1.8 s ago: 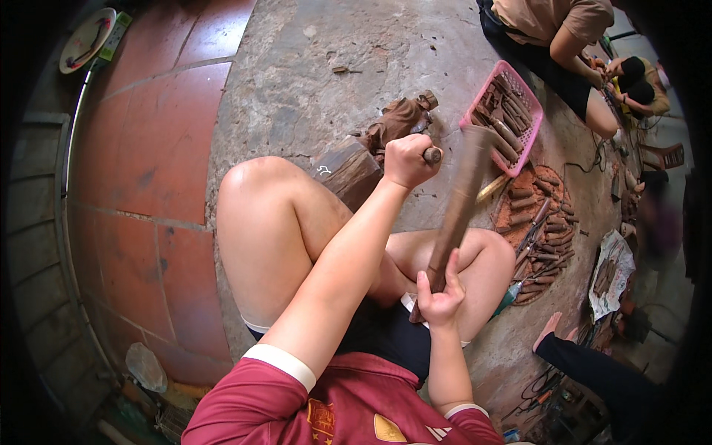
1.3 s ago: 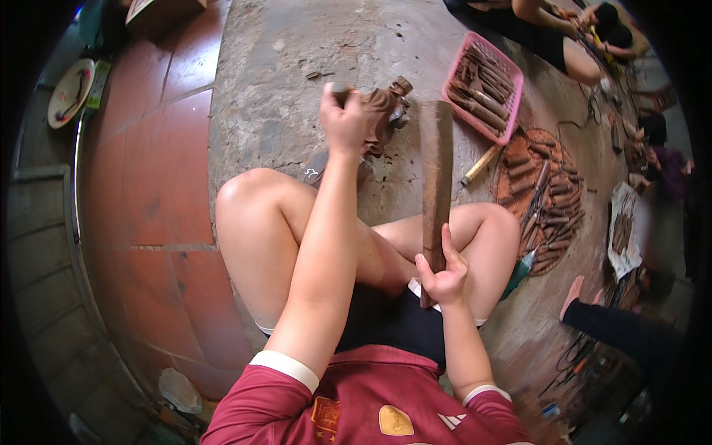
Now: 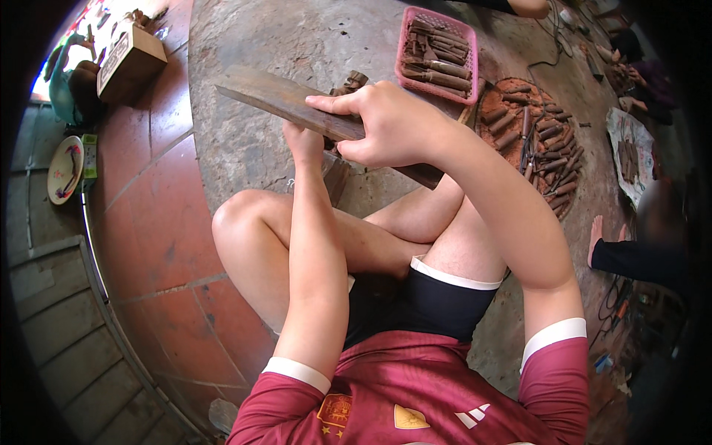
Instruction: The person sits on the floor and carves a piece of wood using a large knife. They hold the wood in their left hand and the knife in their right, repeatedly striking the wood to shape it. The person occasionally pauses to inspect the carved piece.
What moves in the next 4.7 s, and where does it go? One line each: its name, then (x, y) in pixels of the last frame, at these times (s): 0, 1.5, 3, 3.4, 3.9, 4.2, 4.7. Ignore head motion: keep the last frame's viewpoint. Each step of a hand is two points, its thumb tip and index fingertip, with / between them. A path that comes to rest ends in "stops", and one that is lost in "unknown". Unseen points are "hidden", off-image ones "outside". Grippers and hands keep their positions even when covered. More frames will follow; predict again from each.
long flat wooden mallet: (317, 117) (408, 178) (394, 180) (394, 184) (382, 183) stops
wood-handled chisel: hidden (270, 109) (314, 131) (319, 128) hidden hidden hidden
carved wooden statue with block base: (334, 154) (334, 154) (334, 154) (338, 128) (337, 137) (342, 137) (343, 135)
left hand: (318, 106)/(311, 99) (273, 85)/(274, 106) (324, 140)/(311, 134) (339, 149)/(313, 130) (321, 151)/(313, 146) (317, 149)/(313, 143) (322, 145)/(318, 138)
right hand: (349, 142)/(309, 101) (403, 222)/(417, 193) (393, 206)/(406, 176) (390, 205)/(404, 177) (380, 206)/(397, 176) stops

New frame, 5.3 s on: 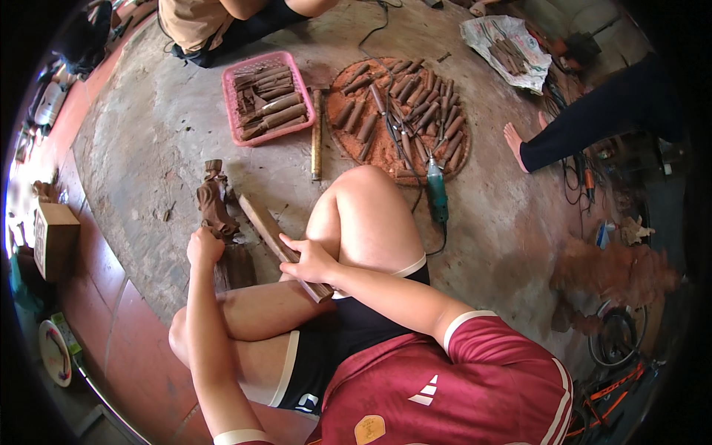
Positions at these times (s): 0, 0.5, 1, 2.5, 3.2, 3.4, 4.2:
long flat wooden mallet: (278, 244) (280, 241) (279, 240) (286, 237) (234, 221) (245, 232) (265, 224)
wood-handled chisel: hidden hidden (199, 230) (183, 229) (203, 215) (206, 212) (184, 223)
carved wooden statue with block base: (222, 226) (214, 227) (204, 255) stops
left hand: (214, 239)/(212, 231) (220, 242)/(215, 239) (202, 236)/(200, 231) (190, 208)/(198, 225) (219, 209)/(214, 217) (224, 207)/(217, 213) (188, 204)/(198, 220)
right hand: (283, 267)/(282, 234) (287, 266)/(286, 233) (287, 266)/(287, 231) (294, 258)/(293, 227) (283, 268)/(260, 229) (287, 268)/(261, 231) (301, 275)/(286, 228)

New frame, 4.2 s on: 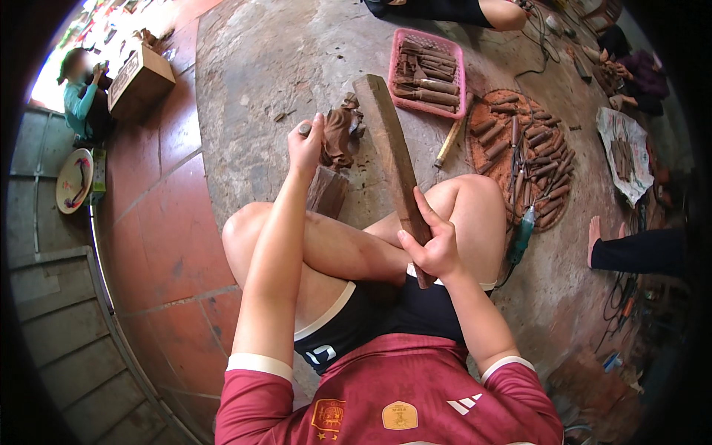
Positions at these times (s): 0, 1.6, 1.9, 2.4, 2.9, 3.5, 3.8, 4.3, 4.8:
long flat wooden mallet: (398, 172) (380, 172) (370, 173) (372, 176) (381, 183) (422, 192) (415, 191) (413, 192) (411, 198)
wood-handled chisel: (305, 130) (331, 127) (323, 137) hidden hidden (380, 166) (384, 161) stops
left hand: (320, 116)/(320, 136) (343, 132)/(343, 119) (344, 133)/(343, 120) (352, 142)/(353, 129) (357, 147)/(361, 133) (384, 167)/(380, 161) (387, 160)/(382, 156) stops
right hand: (402, 234)/(416, 187) (393, 229)/(400, 183) (384, 231)/(389, 184) (379, 236)/(390, 194) (387, 238)/(401, 201) (410, 240)/(432, 205) (407, 242)/(426, 207) (409, 241)/(428, 203) (407, 250)/(424, 213)

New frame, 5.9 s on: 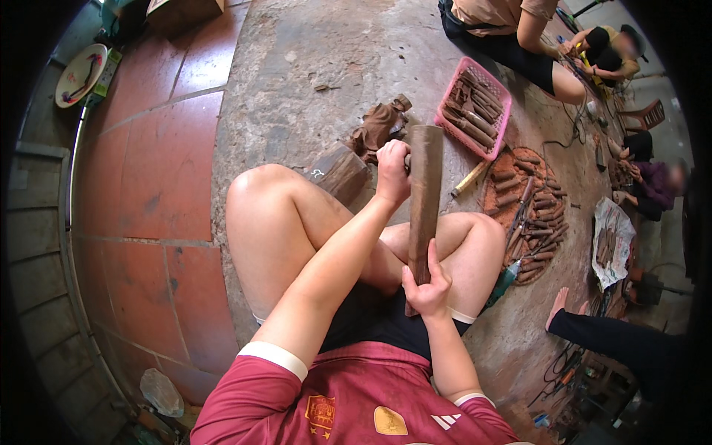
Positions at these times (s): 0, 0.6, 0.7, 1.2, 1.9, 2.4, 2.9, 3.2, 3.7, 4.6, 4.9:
long flat wooden mallet: (423, 215) (415, 218) (426, 216) (439, 214) (439, 206) (429, 213) (435, 211) (432, 212) (420, 213) (415, 200) (437, 213)
wood-handled chisel: (406, 162) (396, 157) (402, 156) (413, 160) (412, 168) (406, 164) (410, 178) (406, 174) (398, 168) (382, 158) (401, 165)
left hand: (419, 160)/(409, 153) (402, 153)/(396, 150) (406, 154)/(402, 148) (421, 152)/(411, 154) (416, 165)/(409, 163) (416, 156)/(404, 158) (414, 167)/(407, 172) (413, 166)/(405, 168) (411, 165)/(405, 164) (393, 153)/(390, 153) (411, 157)/(403, 159)
right hand: (408, 270)/(436, 237) (401, 274)/(427, 242) (406, 275)/(436, 244) (414, 275)/(447, 242) (418, 263)/(448, 231) (412, 268)/(439, 236) (417, 266)/(444, 233) (416, 268)/(443, 234) (407, 273)/(431, 239) (403, 264)/(428, 230) (411, 273)/(450, 243)

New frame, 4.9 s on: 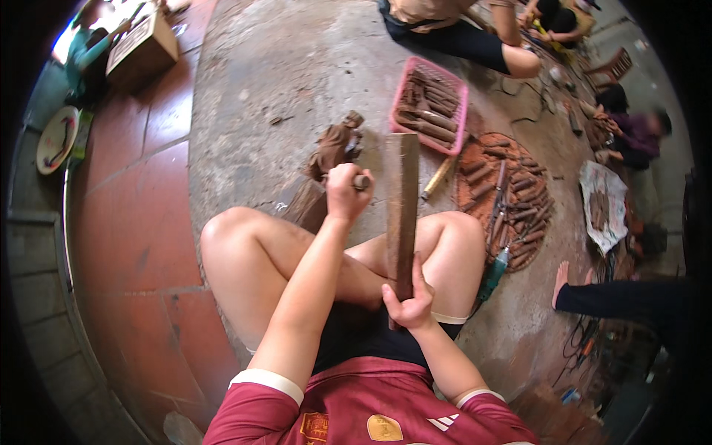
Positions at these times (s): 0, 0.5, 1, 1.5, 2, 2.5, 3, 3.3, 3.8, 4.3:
long flat wooden mallet: (400, 222) (422, 216) (418, 214) (422, 218) (421, 217) (421, 220) (419, 219) (418, 218) (405, 219) (392, 221)
wood-handled chisel: (359, 182) (375, 171) (357, 159) (371, 169) (364, 176) (377, 180) (376, 179) (374, 181) (366, 177) (363, 175)
left hand: (367, 171)/(360, 176) (380, 175)/(371, 164) (367, 157)/(356, 152) (375, 167)/(367, 161) (374, 157)/(360, 170) (387, 164)/(373, 173) (386, 165)/(372, 172) (386, 165)/(369, 172) (378, 160)/(364, 171) (370, 164)/(360, 169)
right hand: (386, 287)/(420, 250) (400, 278)/(431, 242) (399, 280)/(426, 244) (403, 281)/(428, 245) (404, 283)/(428, 245) (403, 283)/(428, 242) (402, 286)/(427, 245) (403, 287)/(427, 249) (396, 286)/(419, 245) (390, 282)/(405, 245)

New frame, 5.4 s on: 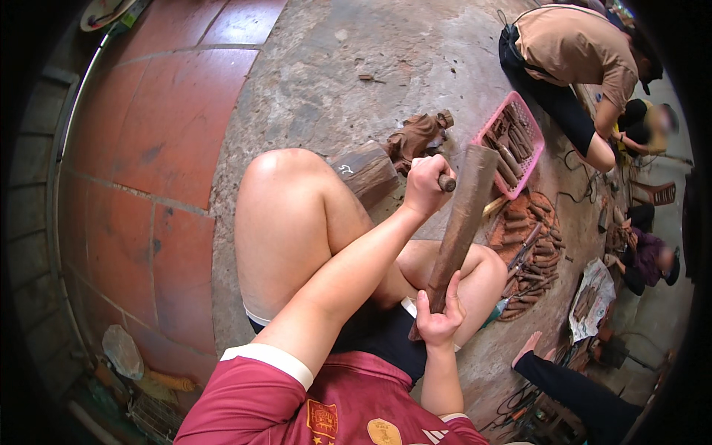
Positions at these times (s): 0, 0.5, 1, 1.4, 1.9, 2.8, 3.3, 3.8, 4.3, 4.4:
long flat wooden mallet: (458, 236) (447, 236) (451, 230) (445, 231) (464, 239) (446, 229) (472, 232) (444, 230) (442, 234) (457, 236)
wood-handled chisel: (444, 182) (436, 177) (436, 175) (435, 174) (443, 177) (434, 172) stops
left hand: (452, 173)/(444, 175) (443, 170)/(438, 170) (445, 165)/(435, 168) (442, 164)/(434, 167) (451, 168)/(442, 172) (440, 163)/(434, 167) stops
right hand: (424, 293)/(458, 267) (419, 290)/(452, 263) (419, 284)/(452, 259) (423, 284)/(453, 257) (428, 292)/(463, 268) (427, 285)/(456, 255) (439, 288)/(473, 263) (423, 286)/(452, 257) (420, 286)/(450, 259) (424, 290)/(458, 264)

